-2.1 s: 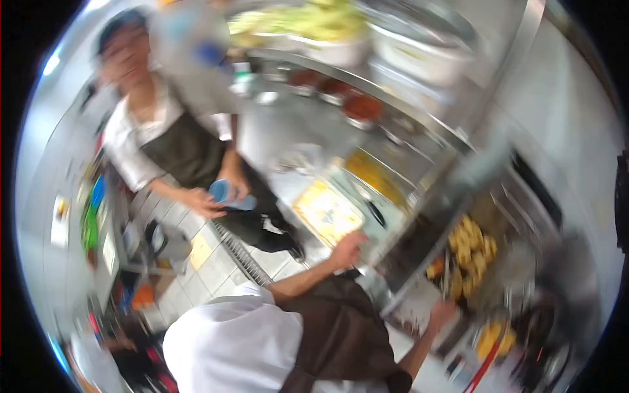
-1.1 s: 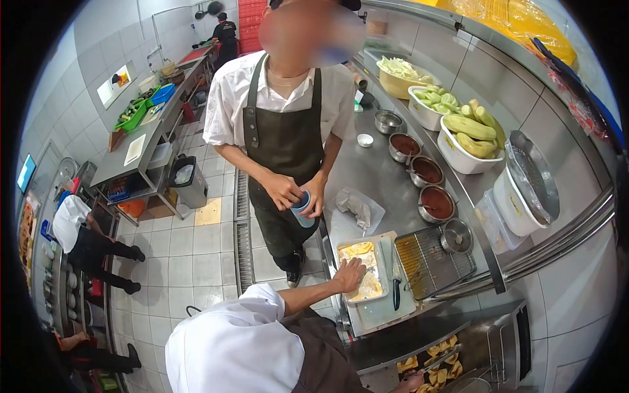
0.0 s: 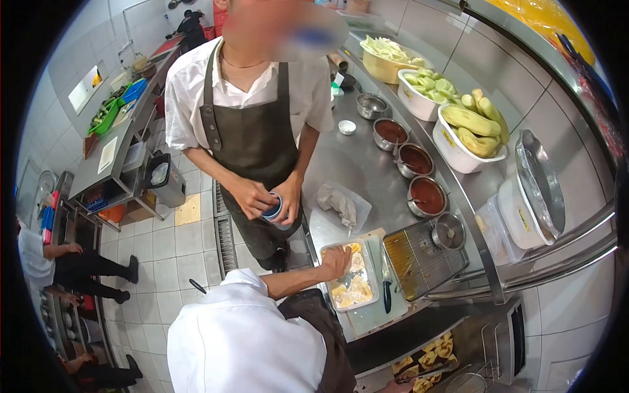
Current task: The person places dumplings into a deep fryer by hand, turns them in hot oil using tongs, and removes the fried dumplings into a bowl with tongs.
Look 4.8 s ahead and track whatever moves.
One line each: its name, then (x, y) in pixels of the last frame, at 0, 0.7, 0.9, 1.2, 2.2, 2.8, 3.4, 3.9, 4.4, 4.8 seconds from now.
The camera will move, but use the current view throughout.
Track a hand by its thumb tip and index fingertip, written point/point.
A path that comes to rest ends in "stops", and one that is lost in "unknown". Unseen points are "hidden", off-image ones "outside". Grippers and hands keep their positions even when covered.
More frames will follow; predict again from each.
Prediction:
metal tongs: (432, 373) (427, 379) (430, 376) (429, 369) (414, 372) (415, 378) (414, 376) (425, 380) stops
golden fried dumpling: hidden hidden hidden hidden hidden (432, 363) (433, 361) (443, 367) stops
left hand: (342, 265)/(346, 253) (344, 265)/(351, 251) (344, 265)/(353, 248) (349, 261)/(359, 245) (355, 268)/(367, 257) stops
right hand: (418, 376)/(411, 376) (414, 385)/(409, 382) (413, 386)/(409, 383) (407, 380)/(404, 380) (396, 383)/(401, 385) (402, 386)/(396, 389) (396, 386)/(395, 388) (403, 392)/outside stops

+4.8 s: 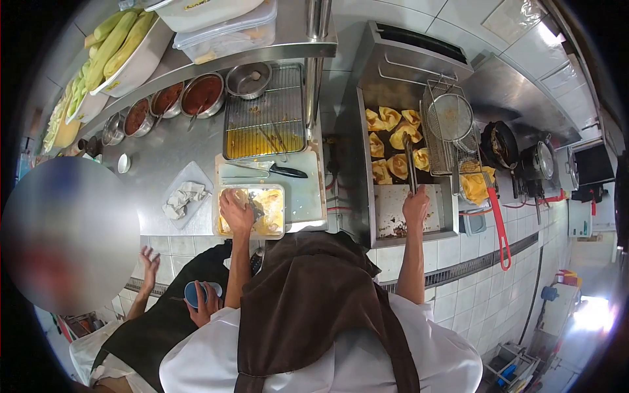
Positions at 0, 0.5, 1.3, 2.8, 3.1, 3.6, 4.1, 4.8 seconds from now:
metal tongs: (410, 164) (409, 166) (404, 163) (409, 161) (422, 147) (529, 158) (509, 171) (499, 166)
golden fried dumpling: (405, 136) (403, 135) (393, 137) (401, 131) (412, 112) (517, 126) (501, 160) hidden
left hand: (245, 204)/(231, 189) (249, 204)/(235, 189) (244, 207)/(227, 194) (249, 205)/(234, 190) (253, 203)/(239, 189) (261, 211)/(245, 198) (266, 231)/(251, 218) (268, 261)/(255, 248)
right hand: (412, 193)/(422, 187) (410, 197)/(421, 190) (410, 190)/(416, 189) (411, 192)/(419, 186) (423, 187)/(431, 183) (532, 191)/(537, 189) (515, 185)/(519, 181) (510, 166)/(510, 168)

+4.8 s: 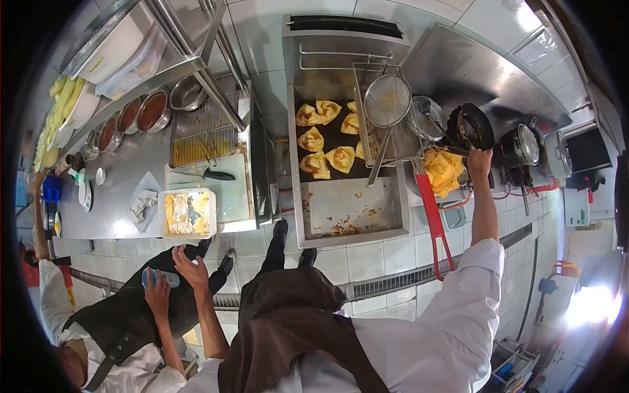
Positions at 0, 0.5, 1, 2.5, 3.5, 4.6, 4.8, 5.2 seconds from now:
metal tongs: (459, 150) (456, 144) (474, 131) (327, 156) (324, 151) (323, 163) stops
left hand: (197, 258)/(183, 246) (200, 262)/(187, 251) (206, 252)/(192, 241) (196, 225)/(192, 215) stops
right hand: (472, 150)/(474, 152) (473, 144)/(474, 144) (498, 142)/(498, 139) (345, 176)/(347, 179) (342, 182)/(348, 176) (340, 197)/(345, 190) stops

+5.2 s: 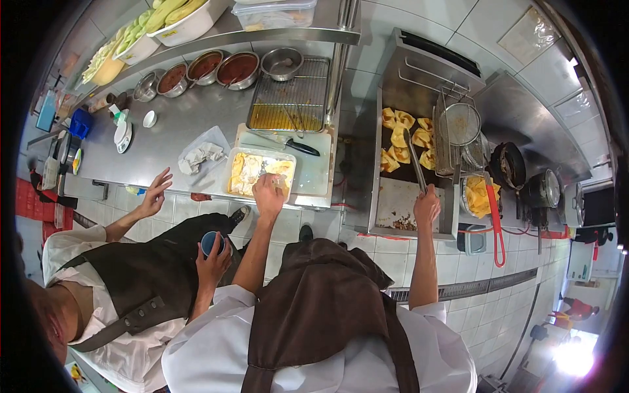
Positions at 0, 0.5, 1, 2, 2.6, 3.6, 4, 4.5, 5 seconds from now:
metal tongs: (415, 161) (414, 158) (407, 149) (414, 156) (428, 171) (505, 194) (495, 186) (494, 174) (496, 156)
golden fried dumpling: (400, 153) (400, 153) (400, 153) (404, 124) (424, 137) (502, 174) (498, 174) hidden hidden
left hand: (276, 189)/(277, 177) (271, 194)/(268, 183) (274, 179)/(264, 163) (269, 173)/(270, 162) (280, 178)/(280, 170) (278, 176)/(276, 170) (279, 174)/(272, 165) (278, 176)/(272, 164) (275, 178)/(269, 166)
right hand: (422, 195)/(429, 189) (420, 192)/(426, 187) (416, 183)/(424, 175) (418, 191)/(426, 186) (430, 208)/(437, 202) (508, 218)/(511, 217) (497, 204)/(498, 205) (493, 183)/(495, 185) (500, 171)/(501, 170)

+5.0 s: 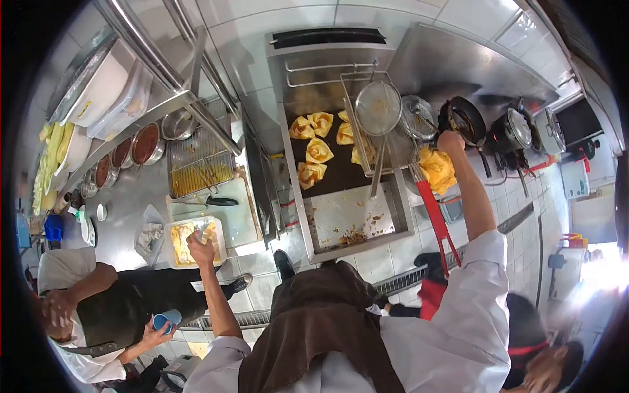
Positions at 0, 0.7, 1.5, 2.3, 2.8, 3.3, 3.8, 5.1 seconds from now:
metal tongs: (432, 127) (422, 125) (458, 92) (319, 174) (323, 174) (325, 175) (329, 174) hidden
browned fried dumpling: (318, 151) (318, 151) (318, 151) (314, 152) (316, 151) (316, 153) (316, 154) (305, 155)
left hand: (207, 240)/(197, 232) (206, 239)/(197, 232) (212, 234)/(206, 225) (204, 223)/(203, 225) (200, 228)/(203, 225) (208, 226)/(202, 219) (205, 225)/(201, 217) (197, 239)/(193, 232)
right hand: (442, 143)/(444, 141) (432, 150)/(436, 149) (485, 122)/(491, 115) (338, 201)/(343, 195) (334, 191)/(337, 182) (338, 200)/(341, 194) (341, 203)/(346, 197) (334, 148)/(335, 152)

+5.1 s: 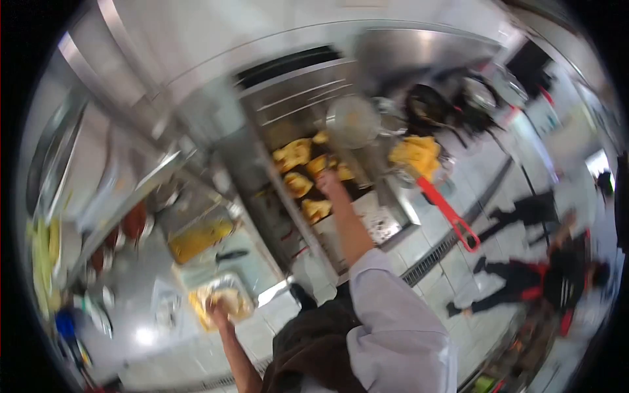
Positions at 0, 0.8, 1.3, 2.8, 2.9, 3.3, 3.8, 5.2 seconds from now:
metal tongs: hidden hidden hidden (346, 209) (344, 206) hidden hidden (461, 167)
left hand: (219, 299)/(211, 294) (223, 268)/(221, 262) (217, 289)/(215, 282) (226, 290)/(220, 284) (230, 291)/(222, 285) (225, 297)/(214, 292) (225, 299)/(211, 293) (215, 292)/(211, 286)
right hand: (319, 170)/(321, 173) (325, 182)/(324, 186) (334, 207)/(336, 202) (359, 239)/(361, 229) (357, 232)/(359, 222) (352, 204)/(355, 192) (354, 196)/(355, 184) (468, 184)/(468, 183)

